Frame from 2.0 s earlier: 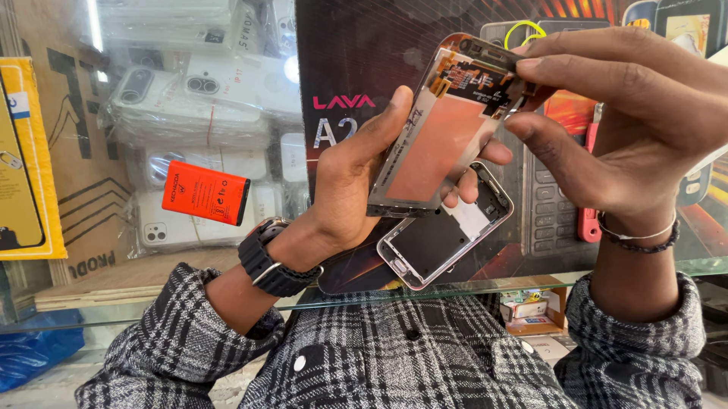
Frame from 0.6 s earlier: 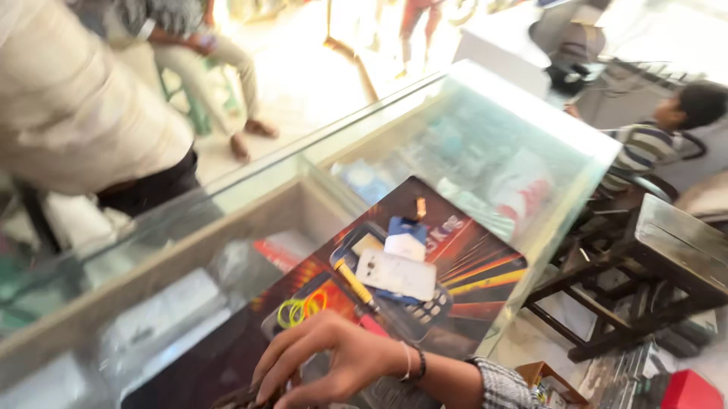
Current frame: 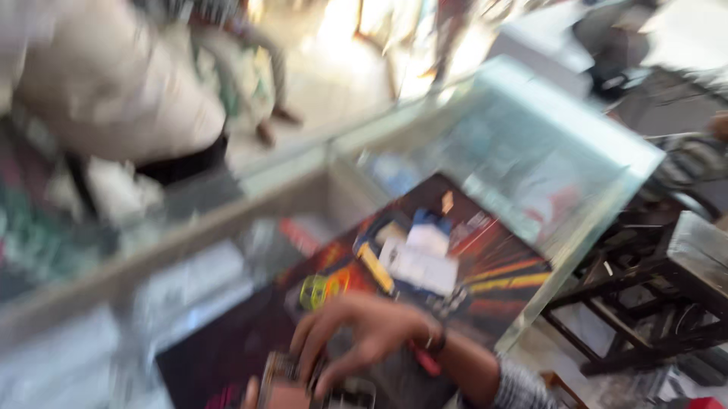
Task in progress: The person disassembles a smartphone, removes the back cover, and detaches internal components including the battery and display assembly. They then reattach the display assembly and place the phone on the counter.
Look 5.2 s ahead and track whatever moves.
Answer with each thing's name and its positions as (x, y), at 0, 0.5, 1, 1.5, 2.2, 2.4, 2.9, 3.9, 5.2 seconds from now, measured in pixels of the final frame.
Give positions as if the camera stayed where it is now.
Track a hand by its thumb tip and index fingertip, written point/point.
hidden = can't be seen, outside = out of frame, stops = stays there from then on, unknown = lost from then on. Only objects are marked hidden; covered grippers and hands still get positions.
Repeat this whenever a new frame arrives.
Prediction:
phone display assembly with copper-colored back: (282, 393) outside outside outside (289, 407) (290, 405) (290, 407) (295, 404) outside
right hand: (329, 389)/(314, 373) (349, 378)/(328, 367) (348, 371)/(336, 357) (327, 373)/(318, 362) (331, 369)/(322, 359) (336, 367)/(326, 357) (331, 369)/(325, 359) (340, 363)/(327, 358) (352, 379)/(335, 366)

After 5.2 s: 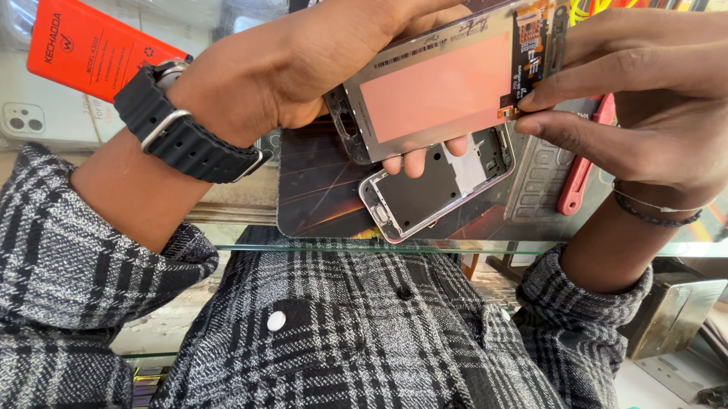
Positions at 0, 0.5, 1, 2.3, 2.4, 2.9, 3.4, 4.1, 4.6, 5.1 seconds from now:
phone display assembly with copper-colored back: (444, 86) (448, 86) (448, 87) (447, 82) (448, 79) (443, 79) (435, 77) (472, 62) (464, 77) (474, 86)
left hand: outside/(479, 108) outside/(479, 111) outside/(477, 116) outside/(463, 112) outside/(464, 109) outside/(469, 106) outside/(473, 102) outside/(510, 47) outside/(486, 82) (440, 48)/(496, 69)
right hand: (526, 127)/(539, 92) (524, 128)/(543, 92) (520, 143)/(540, 119) (555, 85)/(561, 28) (551, 85)/(566, 11) (533, 92)/(547, 48) (522, 95)/(552, 83) (579, 48)/outside (574, 81)/(628, 16) (560, 57)/(616, 1)

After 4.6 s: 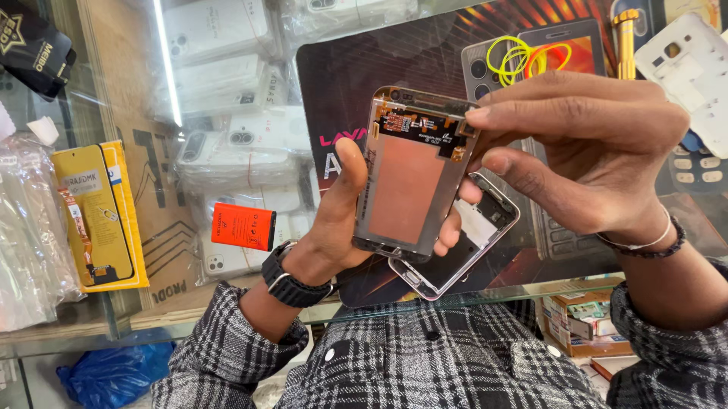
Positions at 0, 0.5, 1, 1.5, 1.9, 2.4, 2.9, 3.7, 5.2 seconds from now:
phone display assembly with copper-colored back: (412, 176) (418, 180) (421, 179) (427, 180) (423, 178) (422, 181) (422, 181) (421, 181) (444, 222)
left hand: (339, 148)/(453, 163) (356, 184)/(452, 155) (385, 224)/(436, 131) (385, 220)/(436, 122) (391, 216)/(433, 136) (402, 208)/(458, 166) (398, 204)/(456, 169) (393, 198)/(457, 170) (466, 265)/(429, 149)
right hand: (488, 151)/(487, 110) (475, 139)/(488, 97) (480, 160)/(490, 115) (485, 137)/(498, 113) (475, 144)/(488, 101) (476, 133)/(483, 104) (474, 139)/(487, 107) (478, 145)/(495, 108) (488, 189)/(526, 168)

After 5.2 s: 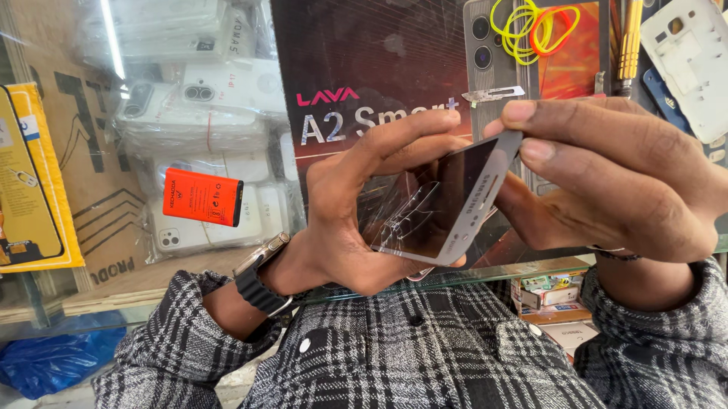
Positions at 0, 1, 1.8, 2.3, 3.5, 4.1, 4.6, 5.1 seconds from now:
phone display assembly with copper-colored back: (444, 202) (446, 200) (442, 147) (444, 148) (427, 153) (423, 160) (418, 175) (420, 189)
left hand: (463, 249)/(436, 118) (463, 253)/(442, 125) (455, 207)/(460, 115) (460, 208)/(463, 118) (447, 159)/(469, 153) (449, 156)/(469, 164) (424, 130)/(467, 171) (422, 137)/(470, 205)
right hand: (490, 168)/(546, 146) (521, 181)/(526, 147) (531, 128)/(517, 121) (521, 130)/(499, 116) (523, 135)/(497, 115) (519, 158)/(500, 130) (528, 169)/(496, 147) (538, 191)/(521, 170)

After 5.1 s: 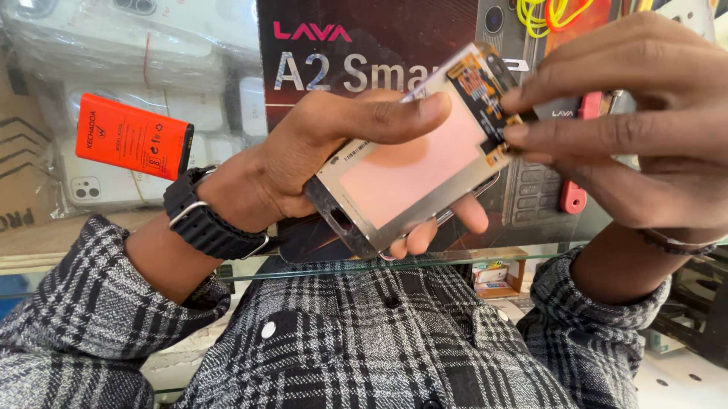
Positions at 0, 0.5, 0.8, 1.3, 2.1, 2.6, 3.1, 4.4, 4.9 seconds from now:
phone display assembly with copper-colored back: (412, 157) (411, 186) (410, 187) (410, 186) (413, 181) (413, 181) (414, 178) (408, 169) (409, 171)
left hand: (434, 90)/(466, 180) (437, 119)/(458, 229) (443, 122)/(462, 233) (443, 109)/(456, 231) (452, 116)/(464, 221) (455, 117)/(460, 218) (448, 111)/(464, 214) (460, 115)/(460, 200) (462, 126)/(462, 202)
right hand: (532, 174)/(525, 148) (521, 224)/(544, 206) (531, 218)/(533, 202) (517, 212)/(526, 189) (538, 203)/(536, 200) (545, 202)/(548, 202) (543, 205)/(545, 207) (542, 181)/(502, 176) (549, 194)/(519, 187)

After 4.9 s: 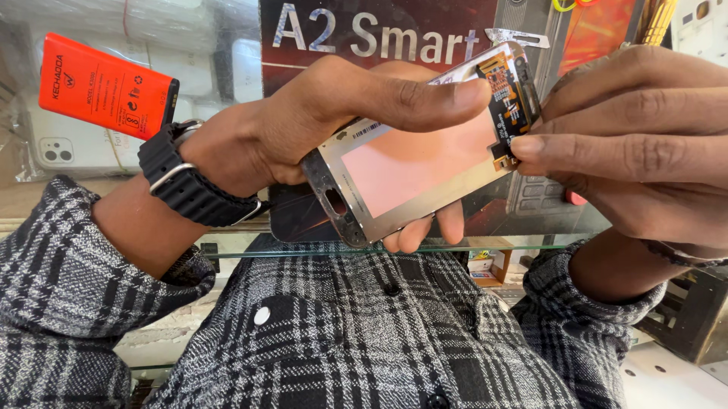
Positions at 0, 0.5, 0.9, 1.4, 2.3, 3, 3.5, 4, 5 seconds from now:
left hand: (496, 89)/(477, 183) (503, 127)/(475, 168) (495, 128)/(482, 170) (490, 143)/(485, 177) (488, 162)/(475, 174) (485, 164)/(478, 166) (484, 168)/(476, 176) (487, 166)/(477, 176) (483, 163)/(484, 170)
right hand: (565, 180)/(538, 170) (528, 168)/(535, 97) (563, 143)/(552, 24) (568, 132)/(556, 22) (544, 129)/(552, 26) (536, 143)/(556, 36) (529, 147)/(554, 42) (521, 148)/(558, 49) (569, 136)/(572, 21)

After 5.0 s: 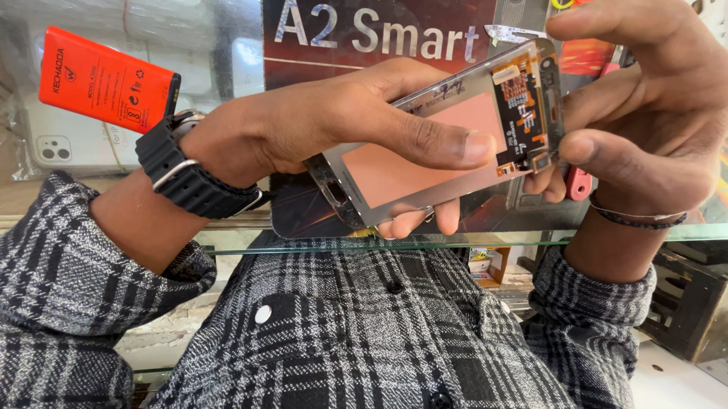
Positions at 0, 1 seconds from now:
right hand: (574, 131)/(577, 14) (576, 153)/(600, 36)

